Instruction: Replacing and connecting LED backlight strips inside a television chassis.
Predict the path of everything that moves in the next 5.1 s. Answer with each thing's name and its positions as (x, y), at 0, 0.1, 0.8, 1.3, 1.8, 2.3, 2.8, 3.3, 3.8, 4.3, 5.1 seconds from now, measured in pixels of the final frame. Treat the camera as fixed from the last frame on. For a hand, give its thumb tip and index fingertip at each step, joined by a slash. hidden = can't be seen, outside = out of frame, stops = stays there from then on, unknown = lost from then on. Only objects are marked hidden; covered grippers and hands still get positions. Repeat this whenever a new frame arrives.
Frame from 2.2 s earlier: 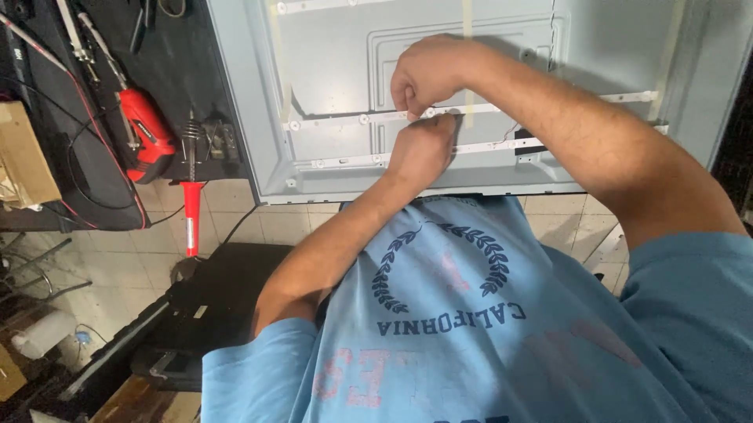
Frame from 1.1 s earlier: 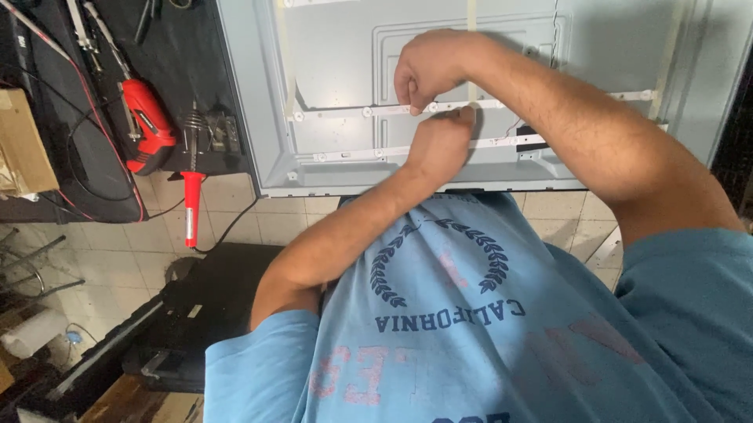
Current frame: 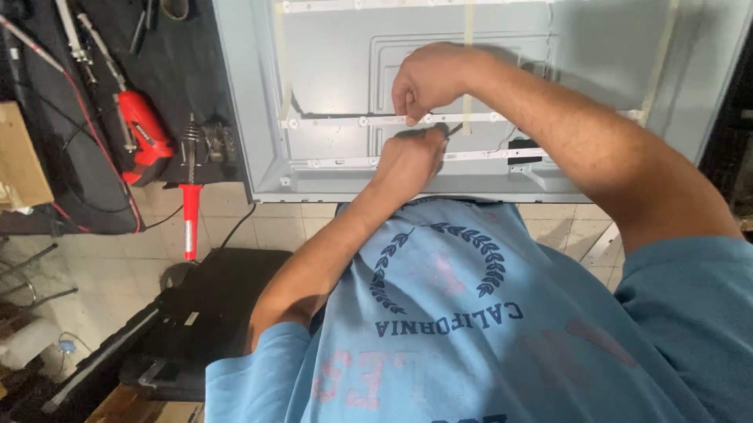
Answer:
slim metal utility knife: (452, 130) (450, 131) (456, 123) (459, 120) (452, 129) (455, 127) (467, 126) (494, 129) (464, 147) (464, 144) (432, 113)
left hand: (438, 144)/(439, 134) (439, 137)/(432, 136) (446, 137)/(443, 142) (449, 133)/(451, 134) (439, 149)/(449, 133) (439, 148)/(443, 145) (452, 140)/(458, 133) (469, 150)/(489, 134) (451, 157)/(440, 162) (454, 155)/(444, 155) (415, 124)/(423, 107)
right hand: (412, 124)/(406, 116) (414, 123)/(407, 117) (412, 126)/(406, 118) (415, 120)/(406, 116) (413, 123)/(408, 118) (411, 124)/(407, 118) (412, 125)/(408, 119) (411, 124)/(408, 119) (429, 124)/(430, 118) (453, 122)/(454, 118) (462, 145)/(453, 104)

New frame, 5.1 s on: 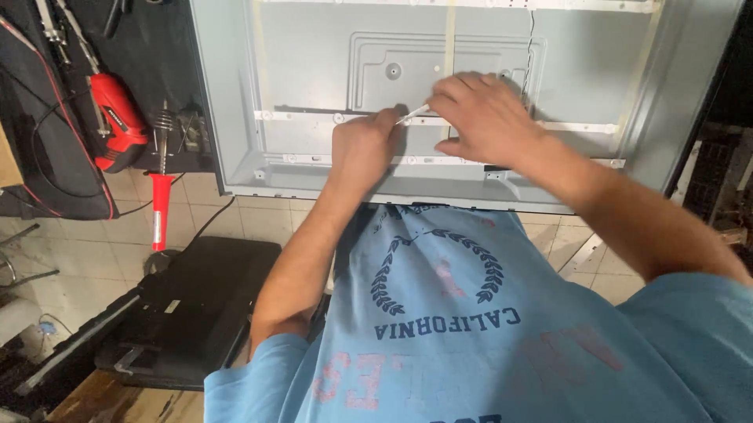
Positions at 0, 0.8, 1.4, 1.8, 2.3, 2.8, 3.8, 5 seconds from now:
white LED backlight strip: (433, 121) (434, 123) (428, 123) (430, 126) (437, 125) (436, 126) (471, 125) (475, 122)
slim metal utility knife: (411, 115) (422, 115) (417, 117) (416, 115) (419, 114) (420, 114) (473, 109) (502, 111)
strip of masking tape: (449, 53) (441, 60) (444, 70) (449, 58) hidden hidden hidden hidden
left hand: (393, 125)/(402, 109) (383, 134)/(401, 116) (380, 138)/(400, 120) (397, 128)/(398, 119) (402, 130)/(399, 119) (400, 129)/(401, 121) (468, 107)/(460, 106) (496, 105)/(488, 103)
right hand: (439, 149)/(432, 107) (455, 84)/(458, 90) (502, 61)/(503, 56) (470, 101)/(466, 106) unknown

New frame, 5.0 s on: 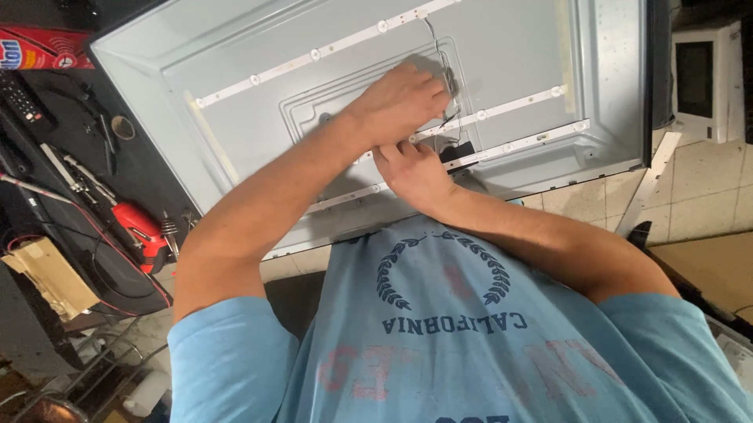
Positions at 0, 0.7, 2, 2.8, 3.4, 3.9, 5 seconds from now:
white LED backlight strip: (418, 136) (435, 131) (439, 141) (456, 131) (448, 143) (437, 140) (460, 135)
slim metal utility knife: (445, 113) (419, 84) (478, 99) (517, 94) (540, 83) (518, 92) (556, 74)
left hand: (436, 109)/(428, 110) (438, 121)/(423, 118) (471, 94)/(456, 98) (488, 84)/(491, 88) (527, 81)/(508, 88) (503, 85)/(495, 91) (535, 70)/(529, 72)
right hand: (404, 153)/(386, 152) (395, 154)/(391, 161) (404, 166)/(386, 168) (389, 167)/(385, 168) (385, 175)/(381, 177) (389, 170)/(396, 179) (385, 175)/(384, 180)

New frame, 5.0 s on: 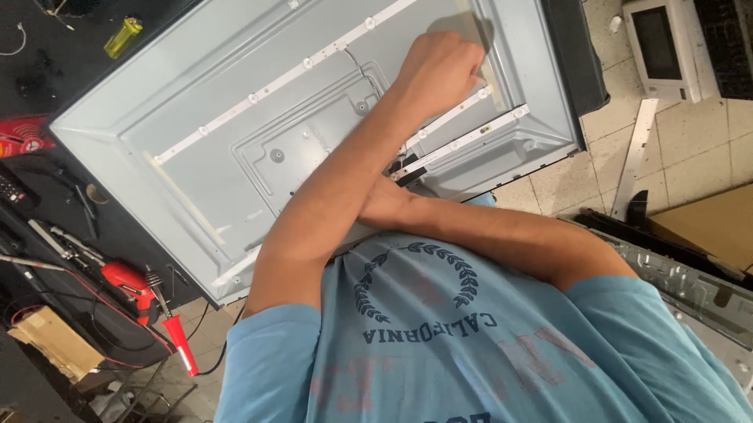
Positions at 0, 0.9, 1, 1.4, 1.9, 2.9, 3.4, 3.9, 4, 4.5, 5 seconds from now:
white LED backlight strip: (406, 146) (353, 182) (347, 175) (348, 169) (334, 161) (91, 191) hidden hidden hidden hidden hidden
white LED backlight strip with wires: (398, 175) (398, 175) (398, 175) (398, 175) (398, 175) (398, 175) (398, 175) (398, 175) (398, 175) (372, 189) (363, 191)
slim metal utility knife: (480, 74) (317, 205) (311, 201) (318, 195) (297, 190) (46, 225) (147, 187) (232, 155) (247, 149) (290, 230) (282, 231)
left hand: (462, 73)/(453, 77) (314, 218)/(311, 207) (309, 209)/(307, 200) (293, 202)/(307, 191) (267, 203)/(273, 191) (45, 223)/(40, 223) unknown
right hand: (341, 195)/(340, 200) (334, 211)/(332, 201) (350, 199)/(348, 192) (437, 120)/(449, 90) (443, 121)/(455, 88) (448, 111)/(451, 88) (627, 168)/(629, 165) (532, 191)/(525, 202) (525, 187)/(520, 201) (467, 145)/(461, 129) (458, 145)/(455, 141)

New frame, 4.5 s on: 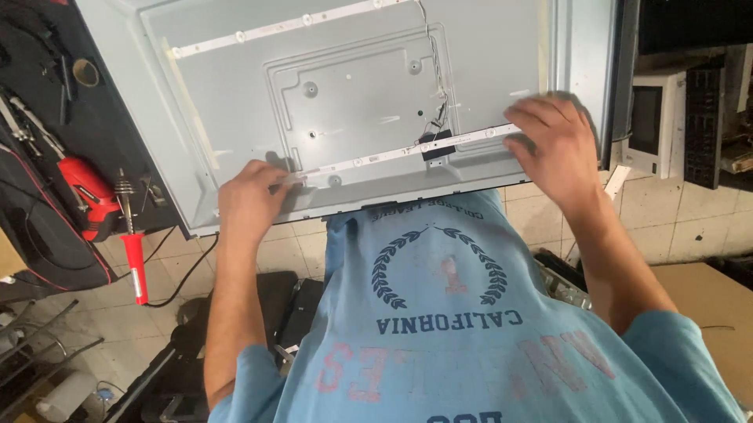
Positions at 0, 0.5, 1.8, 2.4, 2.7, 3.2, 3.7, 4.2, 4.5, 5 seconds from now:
white LED backlight strip with wires: (406, 152) (399, 148) (375, 139) (382, 127) (390, 148) (377, 129) (391, 142) (388, 138) (391, 133) (391, 124)
slim metal utility knife: (299, 176) (293, 174) (262, 157) (262, 157) (266, 152) (245, 105) (271, 113) (271, 118) (275, 122) (295, 144)
left hand: (289, 185)/(286, 175) (284, 179)/(279, 175) (257, 167)/(250, 153) (271, 161)/(263, 149) (272, 157)/(271, 147) (257, 119)/(244, 101) (270, 133)/(262, 115) (271, 135)/(263, 120) (277, 139)/(270, 123) (292, 153)/(282, 142)
right hand: (507, 136)/(508, 118) (500, 133)/(500, 127) (465, 131)/(468, 120) (488, 106)/(490, 96) (481, 150)/(479, 143) (452, 129)/(451, 130) (440, 122)/(441, 129) (447, 125)/(446, 131) (455, 120)/(458, 119) (487, 102)/(488, 99)

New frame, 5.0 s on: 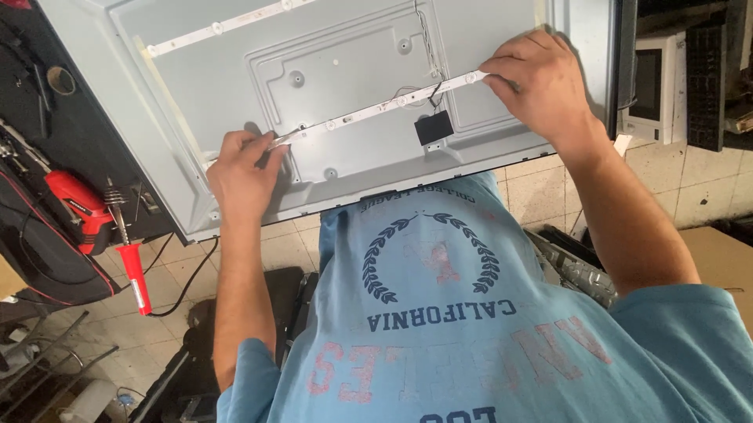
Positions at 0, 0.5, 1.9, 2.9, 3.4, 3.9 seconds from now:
white LED backlight strip with wires: (384, 107) (382, 106) (388, 134) (389, 121) (376, 101) (387, 130)
slim metal utility knife: (285, 136) (284, 136) (284, 146) (260, 167) (268, 194) (327, 258)
left hand: (282, 146)/(271, 134) (281, 146)/(269, 133) (274, 156)/(275, 147) (286, 156)/(276, 166) (292, 185)/(279, 179) (343, 247)/(338, 254)
right hand: (484, 75)/(484, 71) (485, 78)/(483, 72) (489, 118)/(502, 107) (489, 89)/(499, 81) (462, 32)/(472, 22) (438, 24)/(422, 32)

